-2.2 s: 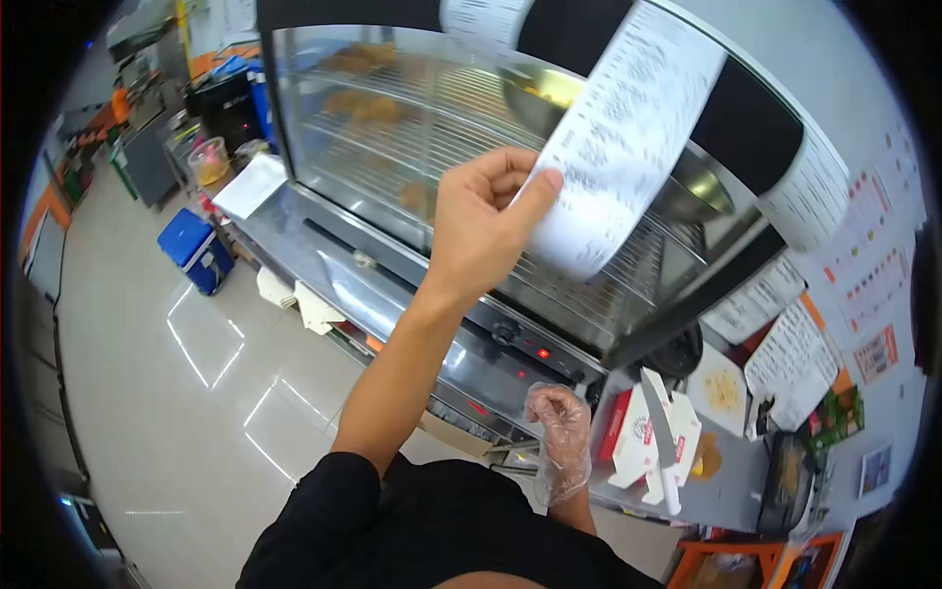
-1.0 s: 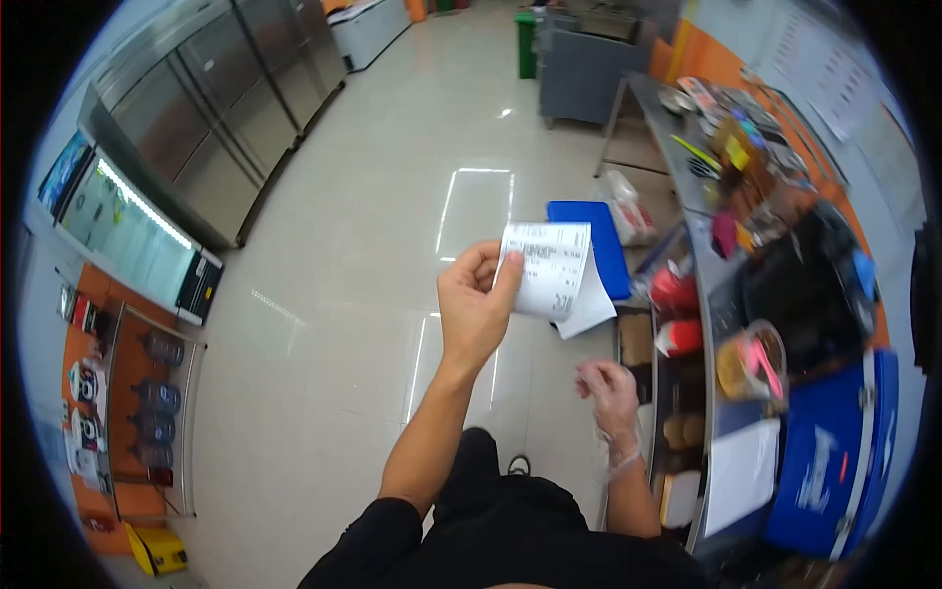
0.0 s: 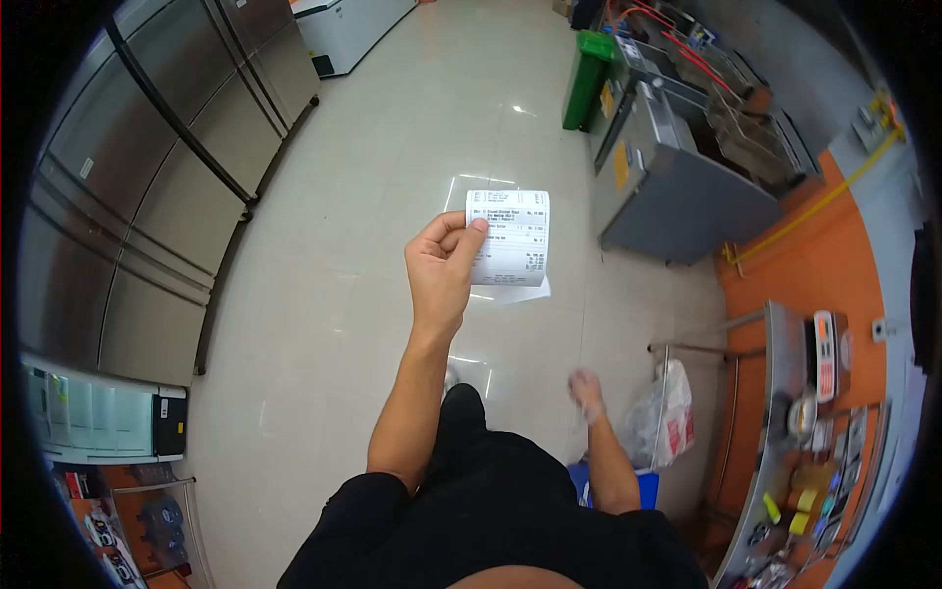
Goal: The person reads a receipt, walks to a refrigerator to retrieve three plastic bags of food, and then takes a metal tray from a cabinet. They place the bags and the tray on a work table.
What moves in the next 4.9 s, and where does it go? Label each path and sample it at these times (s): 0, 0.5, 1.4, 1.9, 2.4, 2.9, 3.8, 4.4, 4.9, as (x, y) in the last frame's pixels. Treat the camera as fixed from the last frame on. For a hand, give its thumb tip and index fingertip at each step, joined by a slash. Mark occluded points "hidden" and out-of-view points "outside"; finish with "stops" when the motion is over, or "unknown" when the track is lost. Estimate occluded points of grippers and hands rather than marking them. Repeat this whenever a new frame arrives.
long white paper receipt: (508, 240) (489, 9) outside outside outside outside outside stops
left hand: (481, 219)/(484, 220) (476, 4)/(478, 7) outside outside outside outside outside stops
right hand: (571, 373)/(569, 379) (559, 325)/(564, 321) (545, 72)/(545, 75) (550, 38)/(550, 41) (556, 19)/(556, 21) (569, 32)/(570, 33) outside stops

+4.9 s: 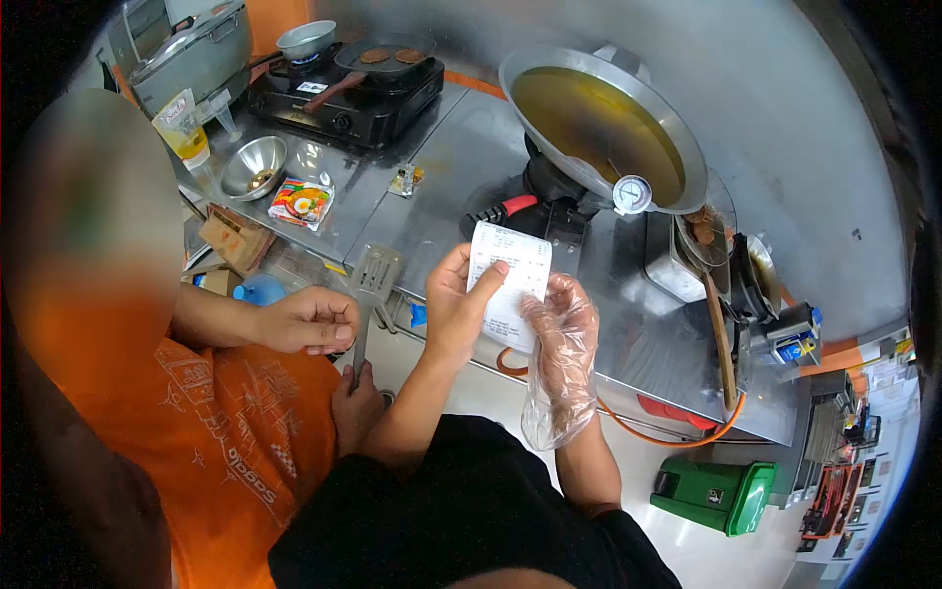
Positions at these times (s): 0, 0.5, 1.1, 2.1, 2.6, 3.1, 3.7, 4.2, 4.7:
long white paper receipt: (508, 283) (520, 283) (528, 266) (526, 273) (530, 275) (528, 277) (524, 276) stops
left hand: (504, 265)/(500, 255) (517, 261)/(512, 250) (521, 255)/(520, 237) (521, 254)/(522, 235) (518, 259)/(521, 237) (512, 239)/(537, 229) (513, 255)/(516, 234) (496, 235)/(529, 216) (502, 230)/(529, 217)

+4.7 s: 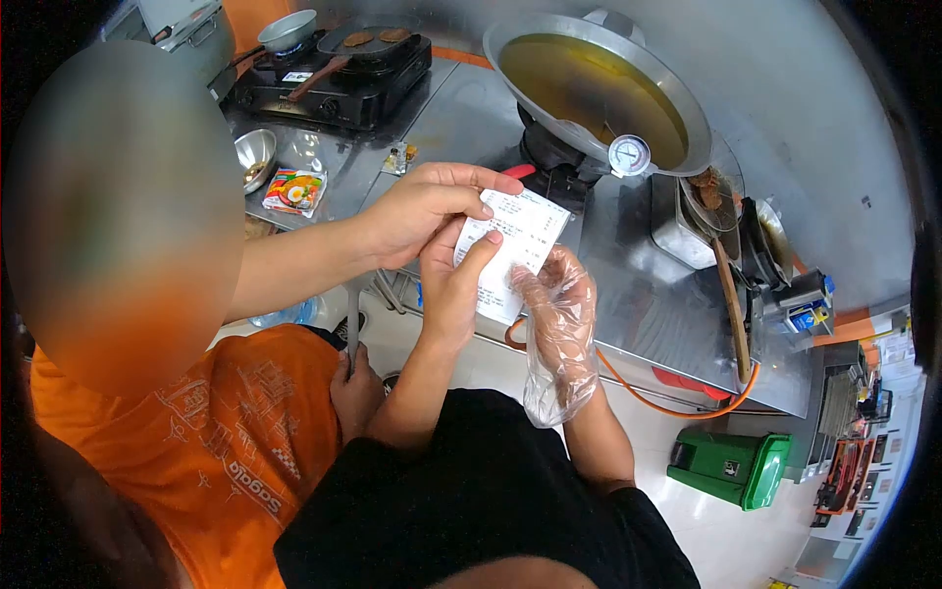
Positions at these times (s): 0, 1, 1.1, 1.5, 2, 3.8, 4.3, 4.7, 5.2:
long white paper receipt: (511, 252) (510, 246) (511, 244) (512, 243) (509, 248) (511, 253) (630, 365) (690, 510) (757, 537)
left hand: (486, 211)/(515, 194) (495, 219)/(506, 200) (499, 219)/(506, 205) (495, 217)/(502, 200) (498, 236)/(497, 215) (498, 244)/(504, 230) (627, 389)/(621, 364) (701, 493)/(704, 486) (759, 534)/(757, 533)
right hand: (514, 270)/(520, 255) (512, 266)/(518, 249) (511, 265)/(517, 249) (512, 267)/(517, 252) (518, 264)/(521, 248) (721, 434)/(713, 418) (746, 533)/(742, 522) (720, 484)/(698, 469) (750, 554)/(742, 549)

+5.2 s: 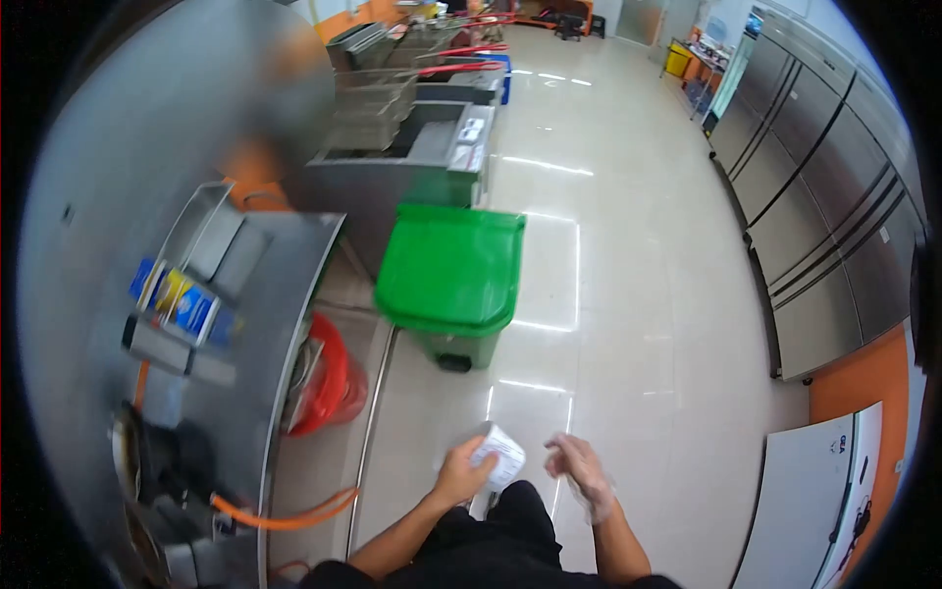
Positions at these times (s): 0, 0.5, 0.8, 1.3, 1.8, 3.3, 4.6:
long white paper receipt: (500, 456) (600, 158) (598, 90) (558, 23) outside outside outside
left hand: (493, 457)/(495, 447) (597, 171)/(595, 172) (590, 96)/(591, 99) (553, 27)/(551, 29) (526, 0)/outside outside outside
right hand: (555, 440)/(544, 443) (608, 142)/(603, 143) (604, 81)/(604, 80) (557, 24)/(553, 22) (534, 1)/outside outside (507, 3)/(507, 4)

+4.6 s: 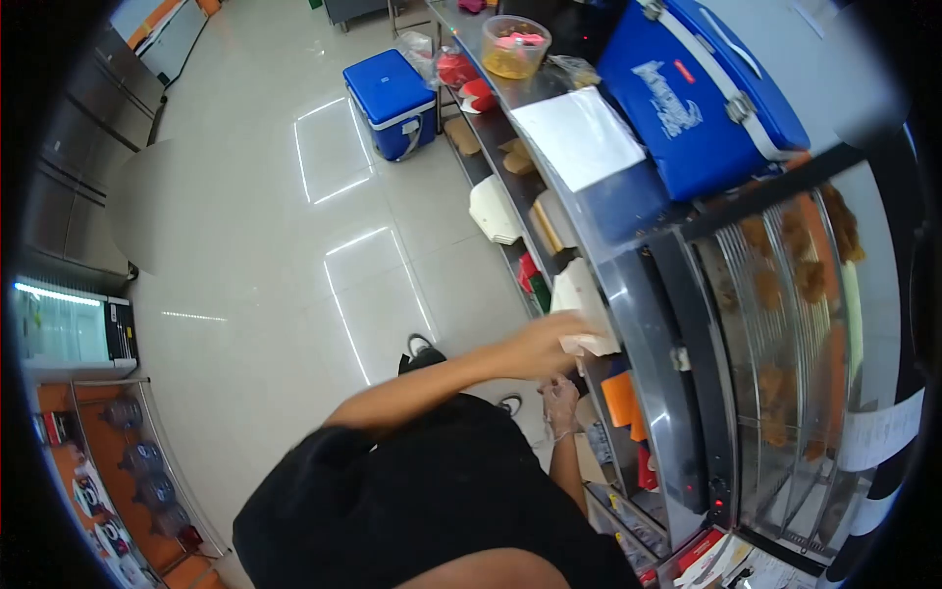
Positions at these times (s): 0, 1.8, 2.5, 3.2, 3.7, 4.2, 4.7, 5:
upper steel refrigerator door: outside outside (95, 91) (93, 96) (101, 91) (122, 80) (105, 95) (97, 110)
lower steel refrigerator door: (122, 172) (122, 172) (122, 172) (122, 172) (122, 172) (115, 175) (120, 153) (121, 148)
left hand: (567, 358)/(579, 343) (72, 191)/(72, 193) (74, 156)/(75, 156) (69, 159)/(69, 159) (76, 155)/(76, 156) (82, 170)/(78, 175) (93, 153)/(89, 158) (99, 143)/(95, 149)
right hand: (547, 379)/(547, 380) (107, 168)/(109, 167) (112, 103)/(116, 100) (101, 102)/(106, 98) (103, 111)/(108, 100) (133, 64)/(132, 68) (111, 85)/(115, 84) (103, 107)/(105, 109)

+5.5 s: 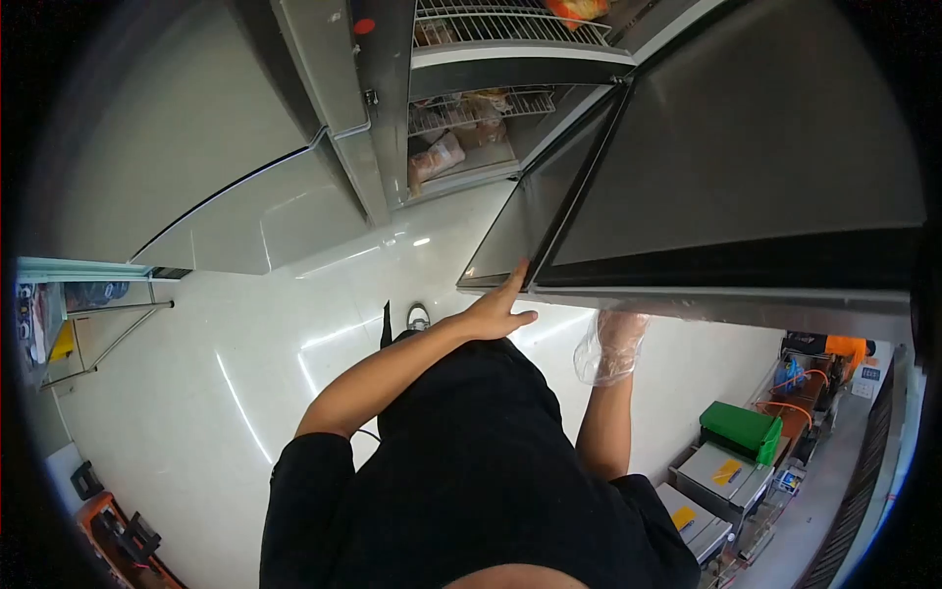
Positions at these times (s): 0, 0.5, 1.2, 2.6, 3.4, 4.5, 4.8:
upper steel refrigerator door: (743, 169) (756, 195) (480, 61) hidden hidden hidden hidden
lower steel refrigerator door: (542, 199) (553, 210) (570, 217) (513, 180) stops
left hand: (538, 319)/(525, 262) (552, 352)/(558, 295) (546, 330)/(570, 308) (441, 202)/(430, 186) (437, 196)/(411, 170) (423, 192)/(416, 183) (423, 192)/(415, 183)
right hand: (608, 287)/(622, 272) (602, 298)/(625, 284) (436, 119)/(438, 120) (438, 175)/(441, 166) (425, 183)/(431, 161) (436, 181)/(429, 178) (436, 181)/(430, 178)

